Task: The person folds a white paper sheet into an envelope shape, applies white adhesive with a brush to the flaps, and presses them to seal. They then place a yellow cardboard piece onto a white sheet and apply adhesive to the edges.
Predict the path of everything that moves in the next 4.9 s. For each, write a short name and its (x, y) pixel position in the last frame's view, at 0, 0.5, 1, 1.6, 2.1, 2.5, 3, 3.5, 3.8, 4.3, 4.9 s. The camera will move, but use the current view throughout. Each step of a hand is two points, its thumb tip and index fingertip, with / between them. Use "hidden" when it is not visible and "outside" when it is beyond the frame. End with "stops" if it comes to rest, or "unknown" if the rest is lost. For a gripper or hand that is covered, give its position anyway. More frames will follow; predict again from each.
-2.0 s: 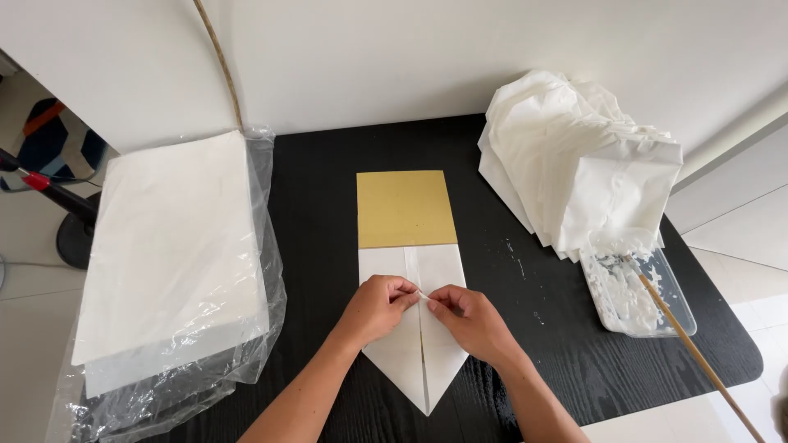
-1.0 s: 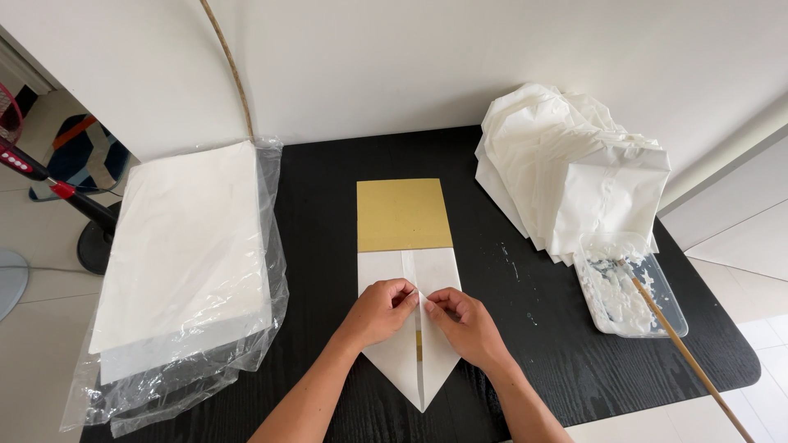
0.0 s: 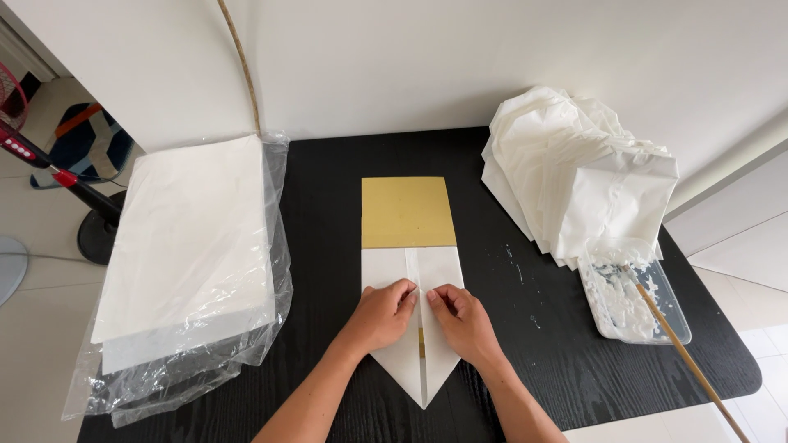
folded white paper envelope: (415, 315) (416, 314) (416, 312) (412, 313) (415, 312) (417, 314) (417, 313) (413, 309) (412, 301) stops
left hand: (415, 297)/(418, 302) (419, 291)/(415, 303) (419, 290)/(414, 293) (409, 365)/(409, 318) (417, 381)/(417, 318) (417, 403)/(429, 366) (428, 434)/(428, 391) (403, 314)/(396, 304) (398, 304)/(400, 296) (395, 305)/(404, 302) (395, 334)/(414, 311)
right hand: (430, 291)/(426, 304) (428, 293)/(425, 309) (428, 291)/(424, 299) (420, 293)/(431, 289) (416, 287)/(438, 295) (415, 287)/(440, 292) (413, 289)/(437, 291) (436, 315)/(438, 315) (435, 306)/(435, 301) (438, 306)/(435, 301) (427, 318)/(432, 300)

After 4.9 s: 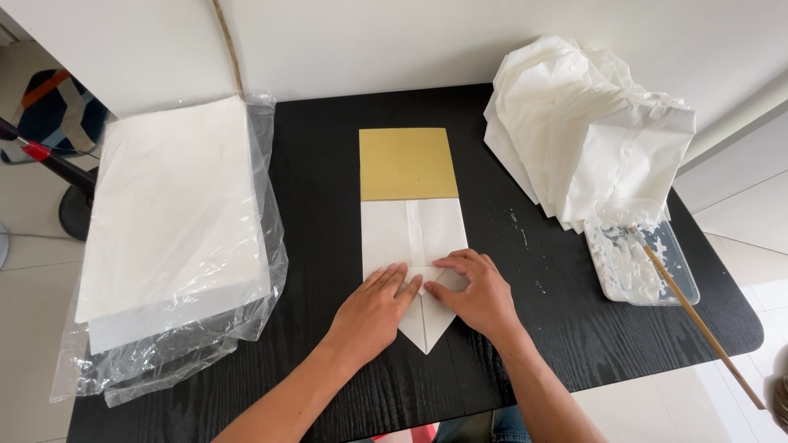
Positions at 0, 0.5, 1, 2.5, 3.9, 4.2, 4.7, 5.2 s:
wooden glue brush: (698, 319) (698, 319) (698, 319) (775, 325) (579, 321) (540, 305) (540, 294) (527, 294)
left hand: (397, 304)/(416, 280) (405, 314)/(418, 285) (407, 313)/(416, 284) (392, 284)/(391, 280) (404, 280)/(416, 268) (403, 282)/(416, 268) (402, 287)/(406, 241) (402, 287)/(406, 240)
right hand: (430, 287)/(435, 268) (422, 293)/(428, 268) (425, 298)/(429, 271) outside (651, 322)/(621, 326) (606, 307)/(578, 308) (602, 298)/(577, 297) (588, 293)/(564, 295)

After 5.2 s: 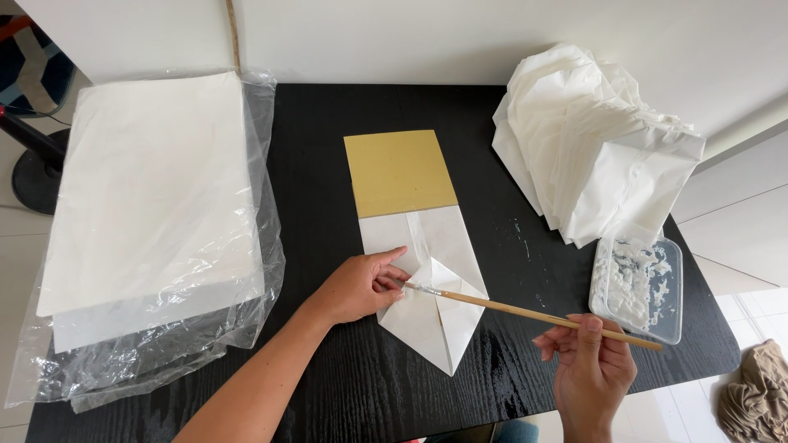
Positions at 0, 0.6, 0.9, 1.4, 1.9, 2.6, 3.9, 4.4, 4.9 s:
wooden glue brush: (533, 315) (538, 312) (538, 315) (549, 320) (547, 322) (575, 328) (586, 326) stops
right hand: (594, 318)/(569, 318) (595, 316)/(573, 314) (596, 316)/(573, 317) (608, 322)/(585, 320) (606, 326)/(582, 325) (637, 337)/(610, 335) (647, 332)/(620, 334) stops

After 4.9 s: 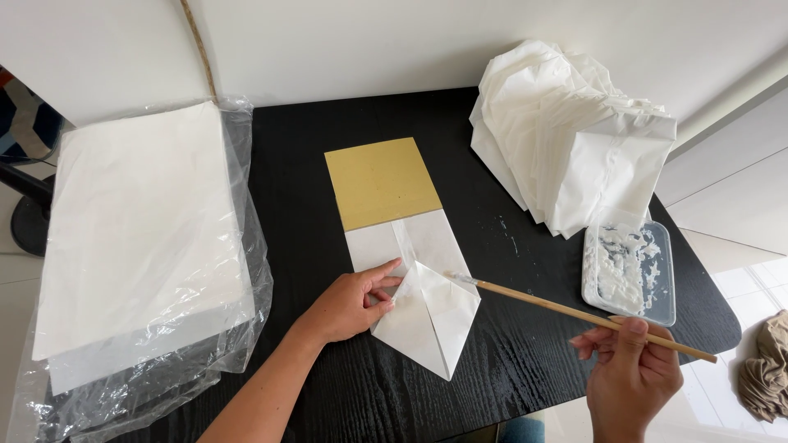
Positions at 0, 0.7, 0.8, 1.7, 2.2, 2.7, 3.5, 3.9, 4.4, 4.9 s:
wooden glue brush: (579, 315) (559, 313) (538, 314) (553, 296) (542, 281) (525, 272) (522, 274) (536, 273) stops
right hand: (639, 316)/(615, 322) (618, 313)/(596, 319) (591, 312)/(570, 316) (605, 296)/(586, 301) (594, 276)/(574, 281) (585, 260)/(566, 266) (579, 266)/(562, 270) (601, 264)/(583, 270) (606, 267)/(589, 270) (604, 272)/(586, 274)

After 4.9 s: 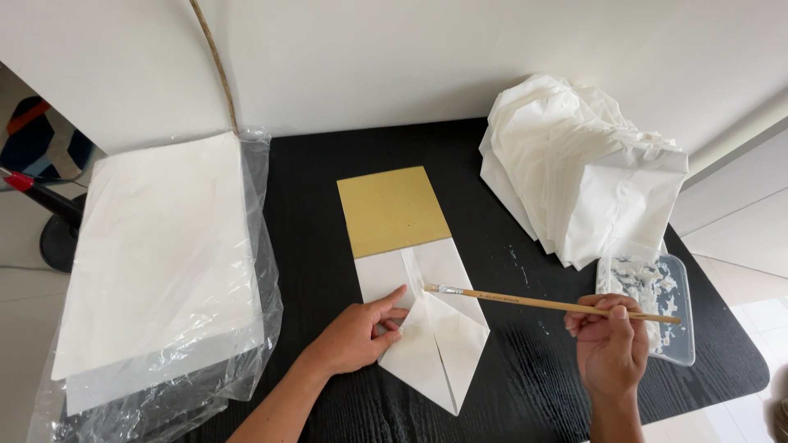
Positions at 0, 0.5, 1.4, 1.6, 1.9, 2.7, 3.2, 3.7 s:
folded white paper envelope: (422, 316) (423, 316) (422, 319) (421, 317) (423, 319) (423, 318) (425, 312) (440, 312)
wooden glue brush: (552, 304) (580, 335) (570, 337) (569, 332) (540, 335) (550, 336) (779, 415) (688, 365)
left hand: (399, 335)/(406, 286) (400, 335)/(407, 286) (399, 337)/(405, 286) (398, 336)/(405, 287) (399, 338)/(405, 286) (399, 337)/(402, 280) (418, 320)/(397, 273) (468, 363)/(438, 291)
right hand: (619, 307)/(599, 309) (638, 342)/(621, 343) (624, 344)/(607, 345) (631, 342)/(614, 342) (601, 339)/(583, 339) (606, 339)/(585, 341) outside (692, 396)/(700, 370)

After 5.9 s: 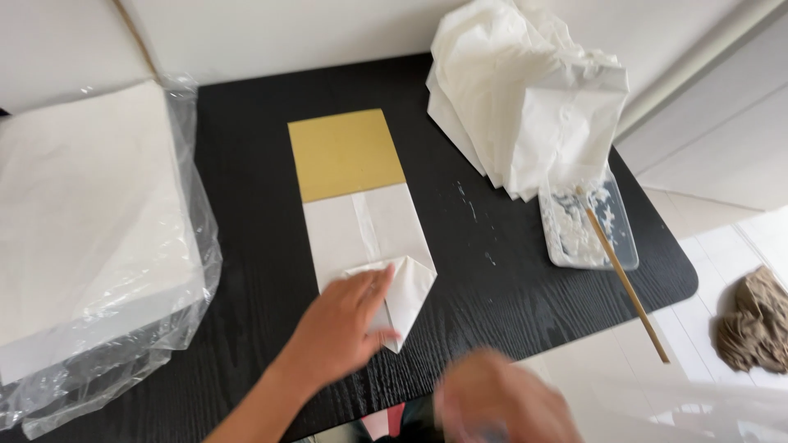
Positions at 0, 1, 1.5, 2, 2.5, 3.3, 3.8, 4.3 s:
folded white paper envelope: (369, 261) (372, 319) (370, 319) (372, 300) (370, 290) (371, 263) (336, 281) (333, 285)
yellow cardboard piece: (345, 154) (354, 195) (353, 199) (352, 186) (344, 183) (345, 169) stops
wooden glue brush: (623, 276) (623, 276) (623, 276) (623, 276) (623, 276) (631, 274) (676, 288) (697, 280)
left hand: (401, 341)/(393, 267) (371, 416)/(387, 390) (374, 388)/(380, 352) (380, 346)/(358, 282) (387, 333)/(345, 244) (375, 306)/(350, 217) (341, 346)/(340, 323) (332, 361)/(328, 348)
right hand: (465, 404)/(438, 406) (402, 412)/(392, 403) (399, 388)/(397, 376) (403, 350)/(408, 333) (397, 333)/(406, 317) (631, 307)/(636, 292) (712, 299)/(695, 297) (758, 296)/(725, 296)

